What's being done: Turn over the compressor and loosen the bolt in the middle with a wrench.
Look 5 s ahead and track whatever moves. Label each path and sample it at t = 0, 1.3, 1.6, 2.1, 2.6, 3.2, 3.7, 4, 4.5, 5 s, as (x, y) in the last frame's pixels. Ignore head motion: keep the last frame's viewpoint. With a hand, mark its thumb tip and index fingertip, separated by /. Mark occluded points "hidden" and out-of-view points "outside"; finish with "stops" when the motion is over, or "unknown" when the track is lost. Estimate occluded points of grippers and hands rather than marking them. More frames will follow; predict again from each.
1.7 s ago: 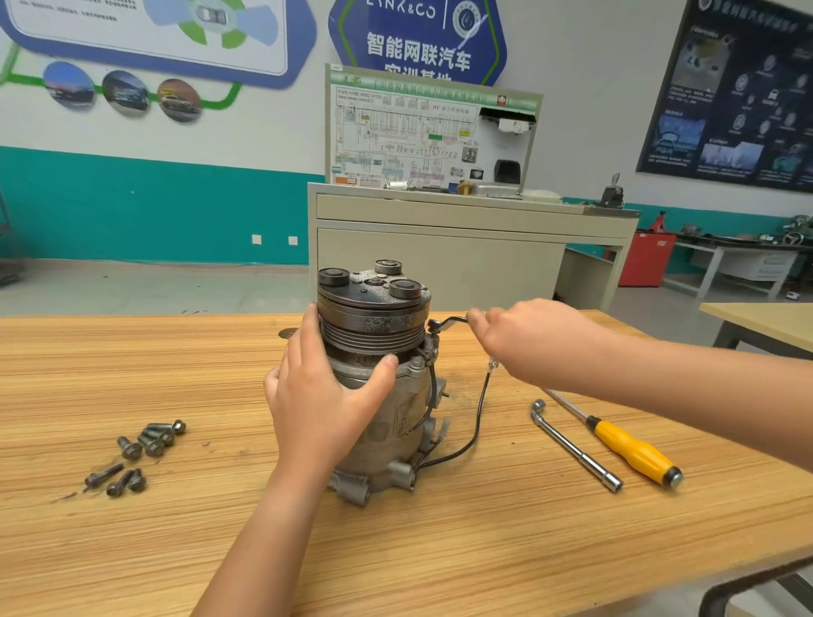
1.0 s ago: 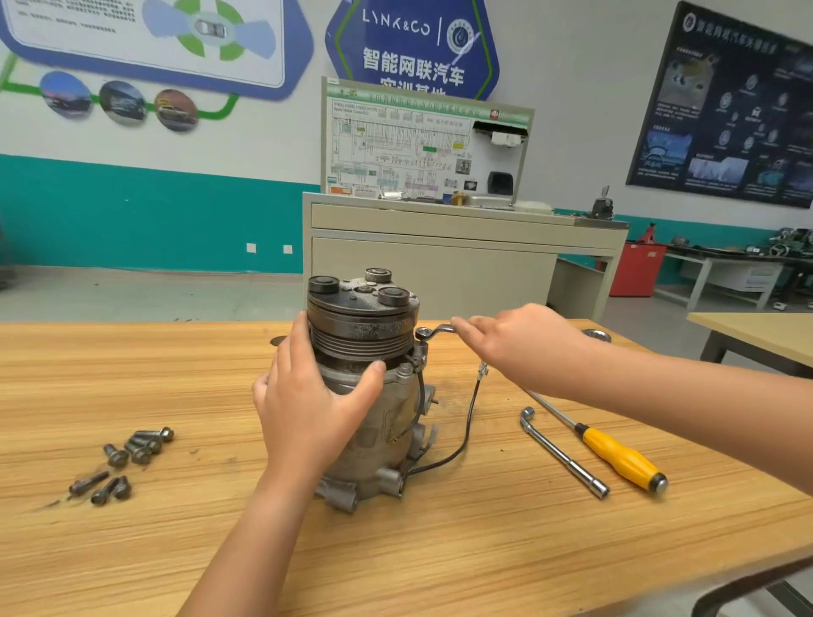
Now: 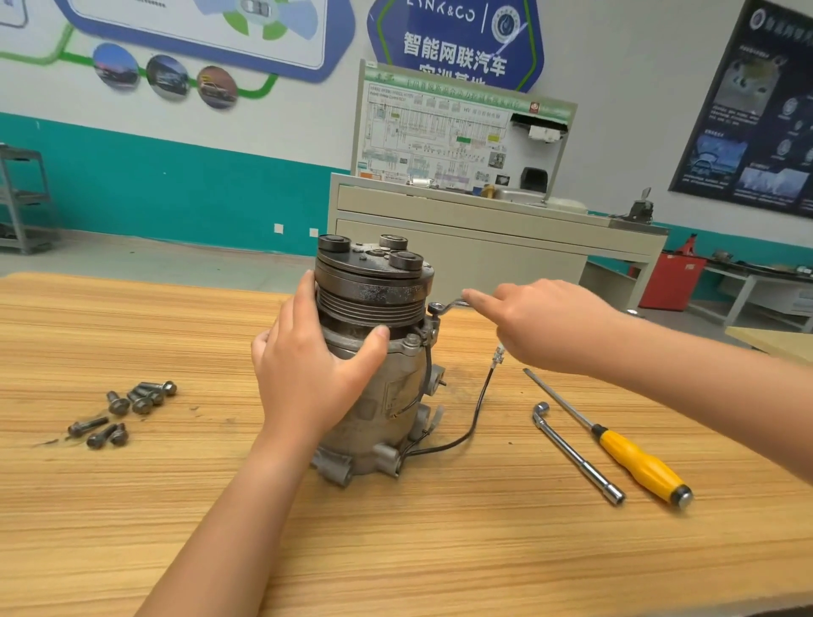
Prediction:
silver offset ring wrench: (521, 307) (515, 314) (522, 316) (525, 312) (496, 278) (508, 315) (520, 313) (521, 294) (501, 242) (516, 322)
right hand: (494, 307)/(452, 278) (500, 305)/(468, 283) (517, 311)/(469, 278) (509, 309)/(459, 276) (504, 289)/(470, 274) (491, 306)/(483, 293) (504, 311)/(481, 299) (512, 293)/(484, 285) (481, 247)/(482, 217) (502, 316)/(477, 306)

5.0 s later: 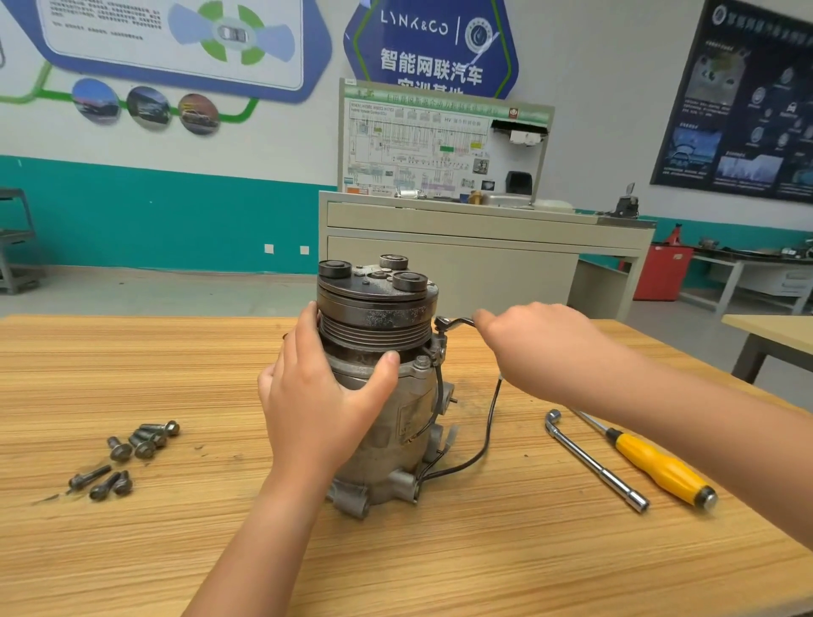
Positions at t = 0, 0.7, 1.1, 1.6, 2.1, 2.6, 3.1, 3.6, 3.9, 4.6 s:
silver offset ring wrench: (523, 335) (496, 286) (494, 249) (520, 334) (527, 318) (453, 293) (522, 340) (524, 320) (444, 293) (523, 333)
right hand: (509, 330)/(482, 321) (493, 292)/(468, 290) (480, 261)/(475, 234) (507, 333)/(484, 324) (505, 320)/(465, 296) (474, 307)/(453, 300) (504, 326)/(483, 315) (496, 321)/(474, 306) (461, 293)/(440, 290) (510, 331)/(488, 327)

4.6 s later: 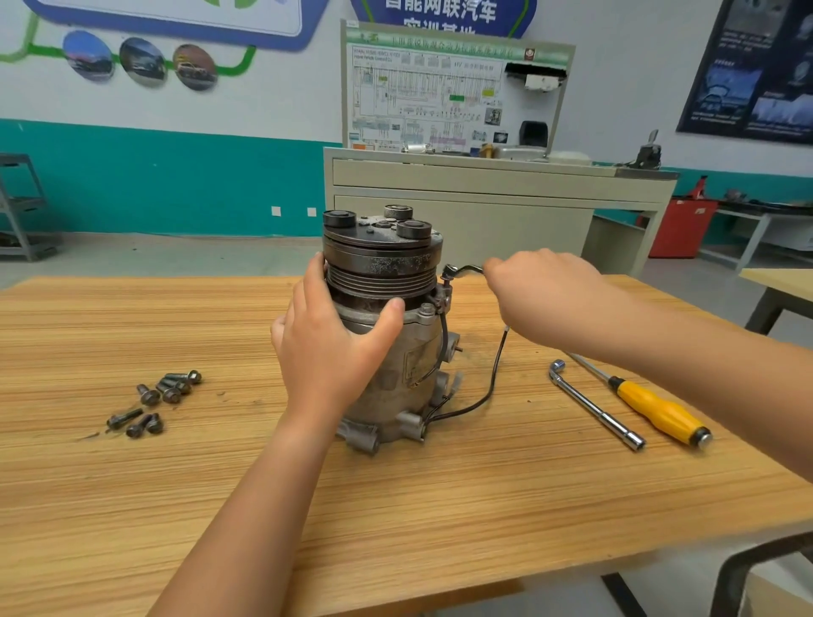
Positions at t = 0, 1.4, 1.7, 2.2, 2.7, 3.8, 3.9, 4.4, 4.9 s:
silver offset ring wrench: (528, 281) (451, 248) (505, 217) (531, 281) (520, 261) (535, 261) (513, 248) (509, 202) (533, 281)
right hand: (515, 279)/(494, 277) (462, 245)/(436, 240) (484, 211)/(481, 205) (506, 266)/(478, 254) (507, 261)/(486, 255) (519, 264)/(481, 246) (513, 255)/(489, 247) (499, 198)/(496, 186) (502, 273)/(486, 265)

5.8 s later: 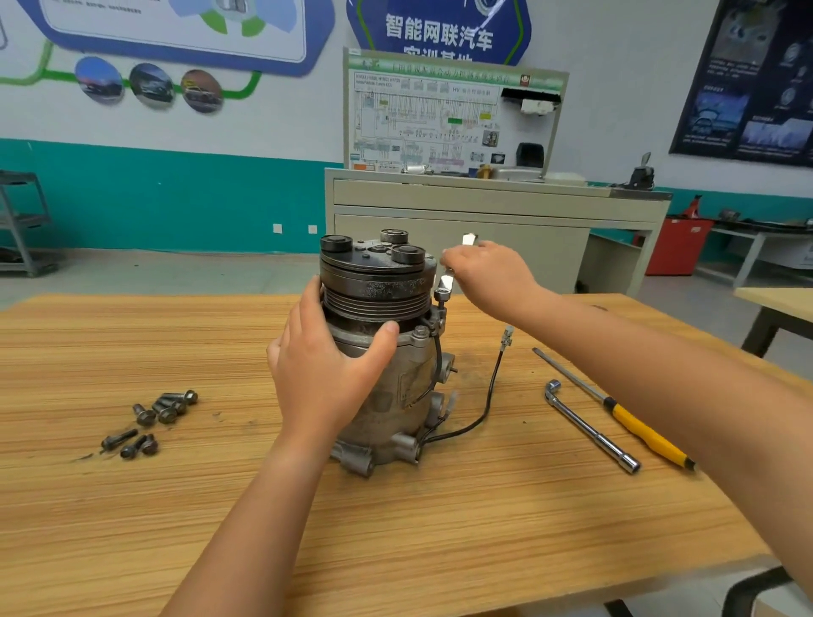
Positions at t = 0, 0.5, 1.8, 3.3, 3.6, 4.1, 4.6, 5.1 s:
silver offset ring wrench: (456, 262) (529, 312) (506, 267) (503, 240) (522, 300) (524, 292) (473, 263) (520, 290)
right hand: (459, 262)/(444, 255) (525, 310)/(497, 295) (501, 264)/(501, 265) (486, 242)/(487, 233) (498, 293)/(499, 299) (504, 297)/(481, 280) (485, 275)/(462, 260) (508, 276)/(500, 277)

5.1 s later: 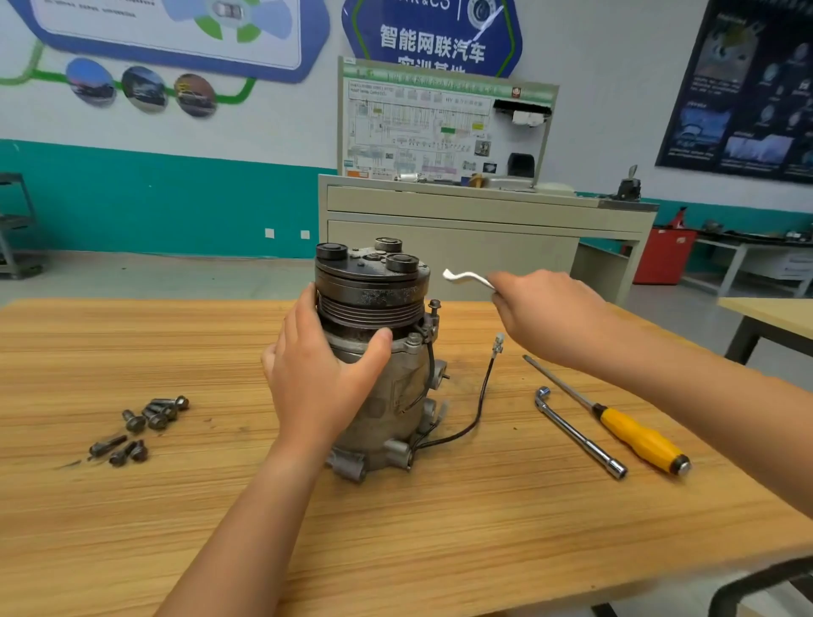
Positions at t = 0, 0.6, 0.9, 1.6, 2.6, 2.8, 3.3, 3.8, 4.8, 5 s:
silver offset ring wrench: (511, 298) (518, 298) (456, 270) (502, 366) (500, 365) (514, 375) (515, 327) (513, 305) (500, 296) (509, 314)
left hand: (387, 330)/(323, 278) (387, 330)/(316, 275) (385, 329)/(315, 275) (468, 228)/(482, 229) (441, 308)/(436, 306) (470, 298)/(454, 283) (357, 244)/(377, 244) (350, 242)/(378, 240) stops
right hand: (499, 285)/(492, 285) (500, 304)/(471, 279) (462, 274)/(439, 265) (493, 354)/(487, 354) (477, 378)/(469, 381) (494, 369)/(481, 360) (505, 319)/(470, 288) (486, 306)/(455, 276) (489, 291)/(460, 263) (506, 305)/(468, 285)

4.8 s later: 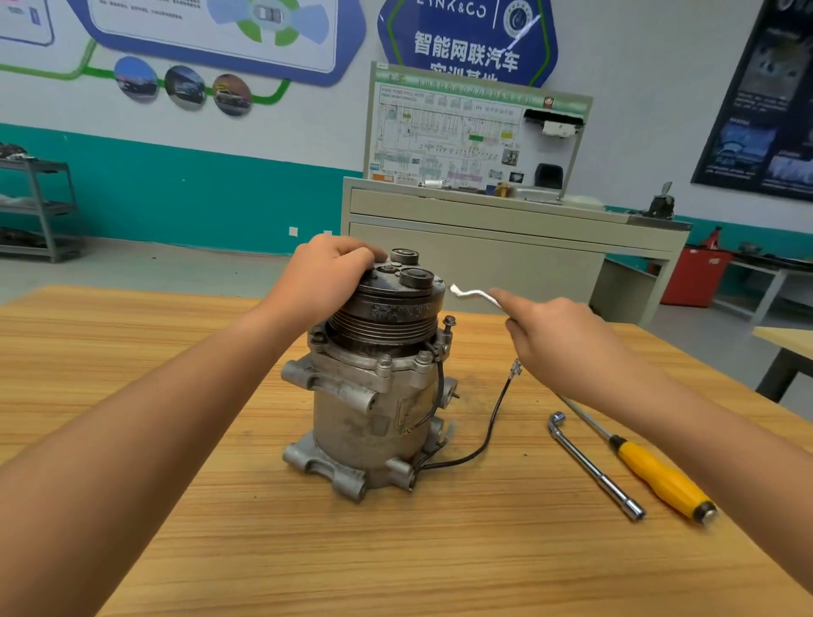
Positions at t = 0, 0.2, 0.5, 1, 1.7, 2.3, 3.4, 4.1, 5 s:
silver offset ring wrench: (518, 317) (526, 337) (539, 334) (532, 326) (538, 320) (489, 290) (540, 394) (536, 397) (520, 411)
dark flange bolt: (448, 324) (448, 324) (446, 324) (447, 323) (447, 324) (446, 324) (461, 304) (88, 432) (106, 442)
left hand: (365, 251)/(393, 251) (364, 250)/(393, 251) (363, 250)/(393, 252) (363, 252)/(393, 252) (365, 253)/(394, 252) (367, 256)/(395, 254) (472, 293)/(441, 294) (79, 423)/(85, 425) (6, 391)/(29, 368)
right hand: (506, 311)/(478, 280) (524, 328)/(485, 303) (522, 335)/(481, 286) (533, 330)/(475, 283) (497, 318)/(466, 287) (470, 277)/(466, 260) (523, 388)/(513, 389) (521, 388)/(515, 391) (509, 410)/(502, 411)

